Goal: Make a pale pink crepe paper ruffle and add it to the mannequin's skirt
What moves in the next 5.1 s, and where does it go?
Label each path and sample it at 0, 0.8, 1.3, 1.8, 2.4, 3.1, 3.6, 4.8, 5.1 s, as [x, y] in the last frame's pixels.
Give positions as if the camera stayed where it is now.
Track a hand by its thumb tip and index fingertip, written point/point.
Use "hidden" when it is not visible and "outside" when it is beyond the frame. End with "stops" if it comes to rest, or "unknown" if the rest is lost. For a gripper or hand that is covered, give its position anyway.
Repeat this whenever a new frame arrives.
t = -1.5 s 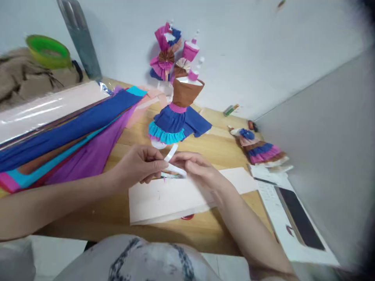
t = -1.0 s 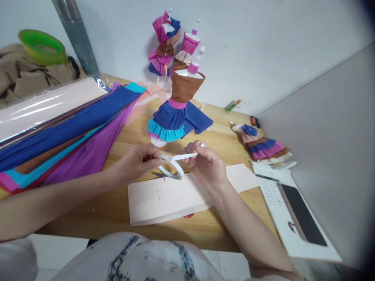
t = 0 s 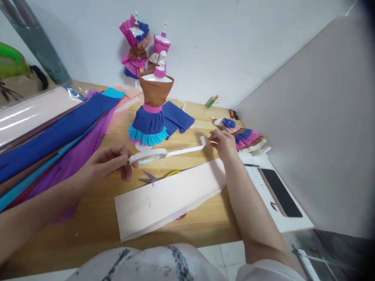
white double-sided tape roll: [149, 156] [154, 158] [156, 155] [165, 161] [169, 161] [165, 161] [166, 170] [170, 189] [167, 185]
red and yellow handled scissors: [155, 180] [155, 180] [170, 198] [210, 194] [209, 189] [175, 208] stops
pale pink crepe paper strip: [176, 197] [171, 167] [164, 159] stops
white tape backing strip: [189, 150] [178, 157] [177, 159] [193, 162] [186, 167] [181, 169] hidden [203, 121] [203, 121]
left hand: [130, 157]/[126, 167] [133, 163]/[129, 174] [139, 155]/[132, 165] [149, 162]/[146, 173] [151, 161]/[150, 172] [145, 163]/[143, 173] [150, 167]/[145, 180] [146, 184]/[139, 195] [146, 185]/[141, 194]
right hand: [212, 131]/[215, 134] [178, 154]/[173, 152] [192, 212]/[169, 188] [214, 200]/[194, 193] [205, 193]/[196, 191] [194, 188]/[187, 188] unknown

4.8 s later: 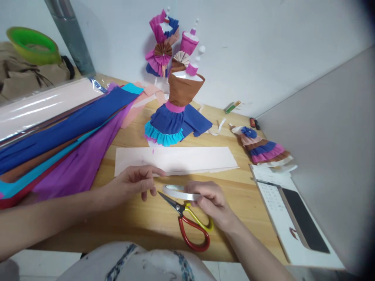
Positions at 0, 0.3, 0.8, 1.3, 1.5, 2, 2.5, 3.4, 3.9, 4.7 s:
white double-sided tape roll: [181, 193] [178, 190] [183, 201] [178, 210] [178, 222] [176, 223] [179, 219] [238, 188] [234, 187] [234, 187]
pale pink crepe paper strip: [175, 160] [175, 160] [175, 160] [175, 160] [175, 160] [175, 160] [175, 160] [175, 160] [174, 159] [170, 154]
left hand: [158, 184]/[150, 193] [159, 185]/[151, 193] [161, 200]/[151, 209] [162, 213]/[148, 219] [162, 232]/[161, 215] [158, 227]/[156, 237] [153, 207]/[167, 205] [150, 184]/[160, 187] [137, 154]/[137, 155] [132, 153]/[132, 157]
right hand: [201, 197]/[199, 209] [211, 186]/[192, 203] [207, 199]/[198, 213] [207, 209]/[197, 219] [210, 215]/[198, 226] [206, 206]/[204, 230] [204, 227]/[193, 228] [237, 209]/[227, 200] [213, 140]/[205, 143] [216, 152]/[212, 153]

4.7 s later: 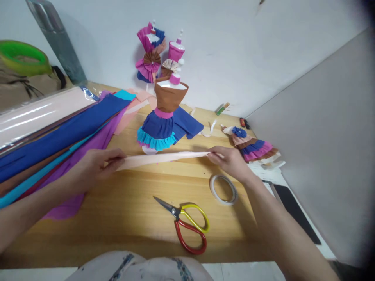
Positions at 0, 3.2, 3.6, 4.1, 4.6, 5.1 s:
pale pink crepe paper strip: [164, 158] hidden [122, 160] [123, 157] [144, 166] [142, 165]
right hand: [208, 153]/[205, 155] [216, 171]/[210, 165] [212, 170]/[204, 171] [222, 174]/[209, 173] [193, 156]/[184, 151] [191, 157]/[187, 158]

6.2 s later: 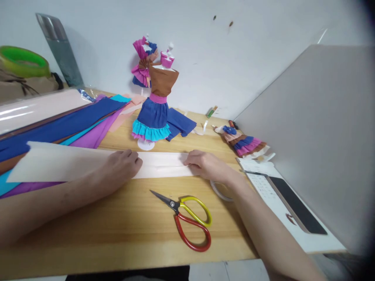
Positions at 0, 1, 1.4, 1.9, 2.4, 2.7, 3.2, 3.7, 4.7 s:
pale pink crepe paper strip: [144, 165] [141, 163] [137, 164] [134, 165] [134, 167] [134, 165] [132, 163] [127, 167] [121, 166]
left hand: [127, 164]/[131, 169] [124, 169]/[131, 169] [128, 157]/[128, 162] [129, 154]/[126, 158] [126, 160]/[125, 162] [126, 155]/[124, 161] [125, 158]/[123, 159] [118, 160]/[116, 162] [111, 159]/[105, 159]
right hand: [191, 164]/[188, 170] [189, 164]/[193, 170] [190, 162]/[186, 158] [192, 160]/[191, 156] [190, 155]/[194, 158] [190, 155]/[193, 158] [193, 153]/[197, 157] [196, 148]/[200, 151] [197, 148]/[200, 150]

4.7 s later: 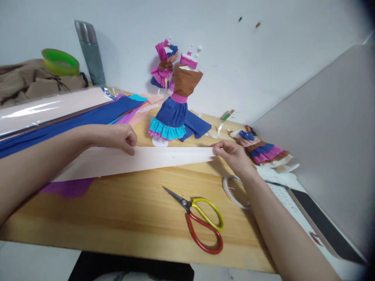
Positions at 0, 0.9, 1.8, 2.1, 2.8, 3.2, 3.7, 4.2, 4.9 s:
pale pink crepe paper strip: [138, 159] [140, 156] [141, 156] [141, 156] [140, 157] [137, 159] [141, 156] [138, 153] [134, 151]
left hand: [130, 152]/[125, 152] [133, 149]/[126, 151] [133, 150]/[126, 151] [133, 151]/[125, 151] [133, 150]/[125, 151] [128, 152]/[123, 152] [127, 149]/[130, 150] [129, 146]/[127, 147] [127, 142]/[124, 144]
right hand: [213, 149]/[216, 152] [218, 145]/[221, 151] [213, 151]/[213, 148] [216, 146]/[218, 152] [217, 145]/[217, 153] [216, 147]/[215, 152] [216, 146]/[216, 151] [219, 143]/[219, 152] [218, 144]/[217, 150]

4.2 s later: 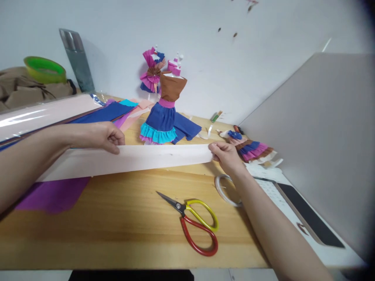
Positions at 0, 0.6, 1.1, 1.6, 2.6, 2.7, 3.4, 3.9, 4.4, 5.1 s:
left hand: [119, 153]/[117, 154] [117, 149]/[114, 151] [116, 148]/[113, 150] [116, 146]/[111, 149] [113, 150]/[113, 154] [113, 151]/[106, 156] [112, 151]/[104, 152] [111, 150]/[103, 151] [113, 150]/[103, 151] [114, 149]/[108, 151]

